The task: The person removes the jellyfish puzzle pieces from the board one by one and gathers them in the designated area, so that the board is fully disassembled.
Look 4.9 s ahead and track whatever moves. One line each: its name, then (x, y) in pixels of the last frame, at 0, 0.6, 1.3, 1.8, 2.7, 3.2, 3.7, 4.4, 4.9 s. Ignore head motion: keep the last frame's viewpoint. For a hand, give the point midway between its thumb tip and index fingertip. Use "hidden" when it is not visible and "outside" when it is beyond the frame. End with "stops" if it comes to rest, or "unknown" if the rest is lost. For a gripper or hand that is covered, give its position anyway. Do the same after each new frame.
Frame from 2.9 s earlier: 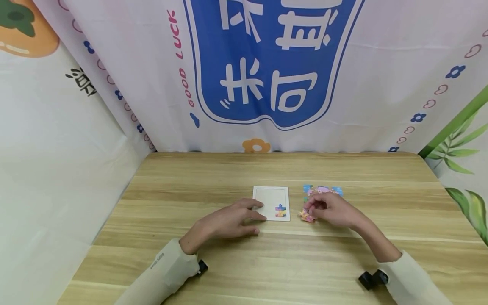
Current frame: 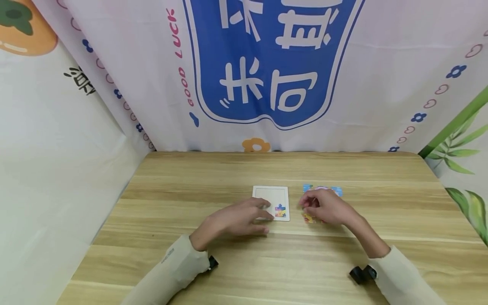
blue and orange corner puzzle piece: (281, 211) (281, 211) (280, 211) (281, 211) (295, 212) (307, 213) (316, 216) (333, 218) (342, 219)
right hand: (295, 208) (281, 209) (274, 210) (276, 207) (289, 205) (301, 207) (310, 209) (326, 212) (332, 212)

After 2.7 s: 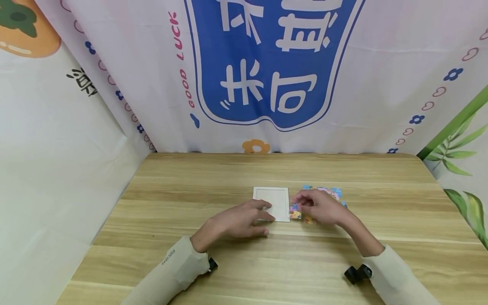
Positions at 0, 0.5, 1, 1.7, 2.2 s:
blue and orange corner puzzle piece: (295, 213) (306, 214) (316, 216) (333, 219) (341, 219)
right hand: (288, 205) (300, 207) (310, 210) (325, 212) (331, 213)

